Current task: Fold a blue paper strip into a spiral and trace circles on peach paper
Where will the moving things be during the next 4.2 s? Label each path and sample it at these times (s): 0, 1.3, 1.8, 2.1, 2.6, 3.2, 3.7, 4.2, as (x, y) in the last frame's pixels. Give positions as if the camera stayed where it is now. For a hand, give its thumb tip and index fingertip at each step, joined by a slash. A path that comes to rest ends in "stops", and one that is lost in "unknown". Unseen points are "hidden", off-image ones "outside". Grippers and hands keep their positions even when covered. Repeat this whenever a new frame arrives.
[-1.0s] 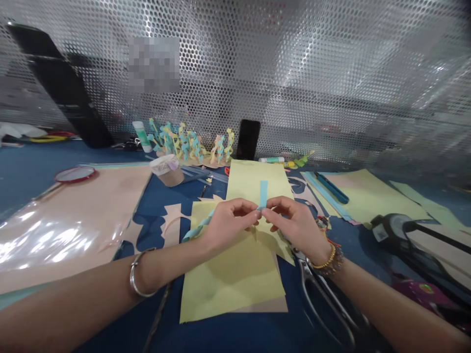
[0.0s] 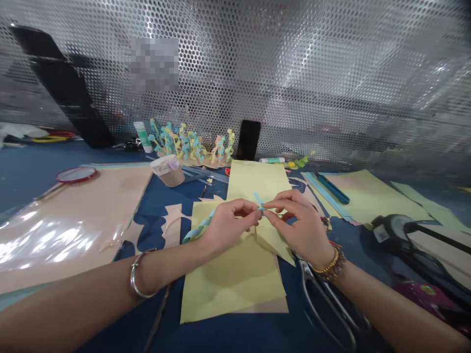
light blue paper strip: (260, 204) (262, 218) (261, 218) (263, 218) (262, 216) (264, 215) (262, 216) (264, 207)

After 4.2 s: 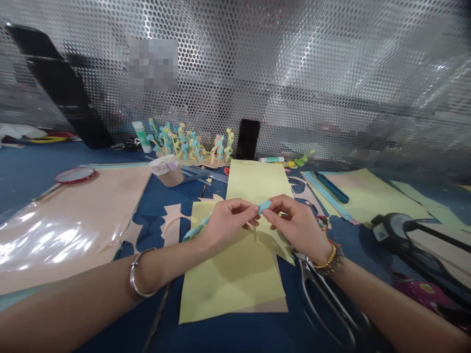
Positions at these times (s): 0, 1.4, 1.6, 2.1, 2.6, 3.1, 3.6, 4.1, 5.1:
left hand: (259, 208)/(259, 214) (262, 214)/(260, 218) (262, 214)/(260, 218) (262, 213)/(259, 216) (261, 209)/(260, 216) (261, 208)/(258, 203) (260, 211)/(263, 206) (258, 208)/(261, 206) (258, 208)/(259, 204)
right hand: (264, 211)/(267, 213) (267, 210)/(267, 203) (270, 211)/(263, 209) (267, 211)/(263, 211) (265, 208)/(263, 214) (268, 212)/(261, 208) (264, 210)/(264, 212) (267, 213)/(261, 205) (266, 213)/(264, 214)

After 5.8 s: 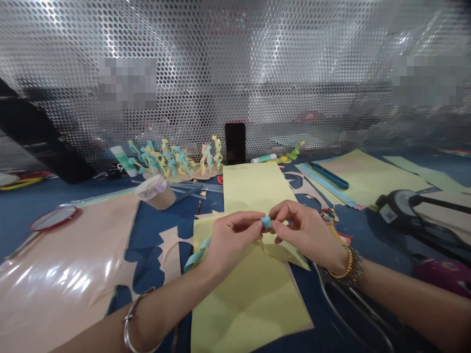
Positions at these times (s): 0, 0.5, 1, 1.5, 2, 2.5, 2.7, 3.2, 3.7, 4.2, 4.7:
left hand: (265, 224)/(266, 218) (263, 223)/(265, 217) (262, 224)/(265, 217) (261, 219)/(260, 213) (261, 217)/(260, 210) (260, 219)/(262, 213) (261, 219)/(262, 217) (260, 217)/(262, 220) (264, 220)/(265, 212) (262, 218)/(264, 207) (262, 219)/(264, 214)
right hand: (270, 223)/(280, 227) (267, 223)/(269, 216) (265, 224)/(267, 222) (265, 222)/(264, 219) (263, 222)/(263, 223) (263, 223)/(259, 223) (263, 221)/(260, 224) (261, 224)/(264, 229) stops

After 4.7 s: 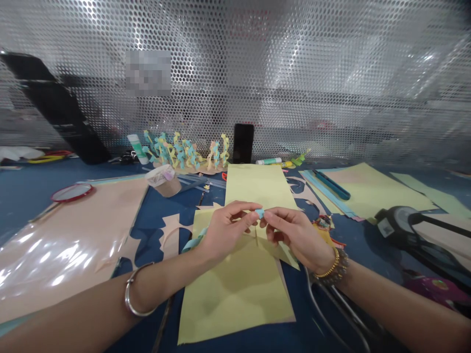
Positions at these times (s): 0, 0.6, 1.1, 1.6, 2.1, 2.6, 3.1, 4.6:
left hand: (259, 214)/(262, 210) (258, 213)/(260, 209) (259, 215)/(260, 211) (261, 216)/(261, 212) (260, 216)/(261, 212) (260, 216)/(261, 211) (260, 216)/(262, 212) (264, 226)/(266, 213)
right hand: (264, 213)/(261, 224) (264, 214)/(261, 219) (265, 215)/(261, 214) (267, 218)/(263, 219) (268, 217)/(264, 219) (268, 216)/(264, 217) (266, 218)/(262, 217) (270, 217)/(267, 220)

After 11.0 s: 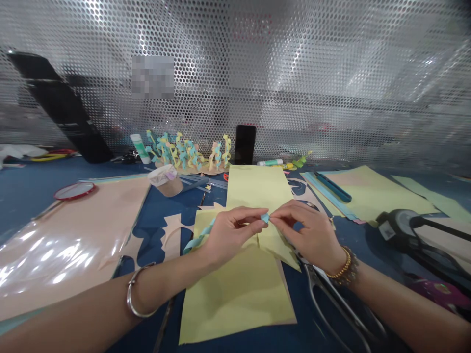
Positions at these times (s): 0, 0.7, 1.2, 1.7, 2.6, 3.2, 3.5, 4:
left hand: (266, 225)/(268, 213) (259, 218)/(262, 212) (258, 218)/(263, 213) (258, 219)/(262, 217) stops

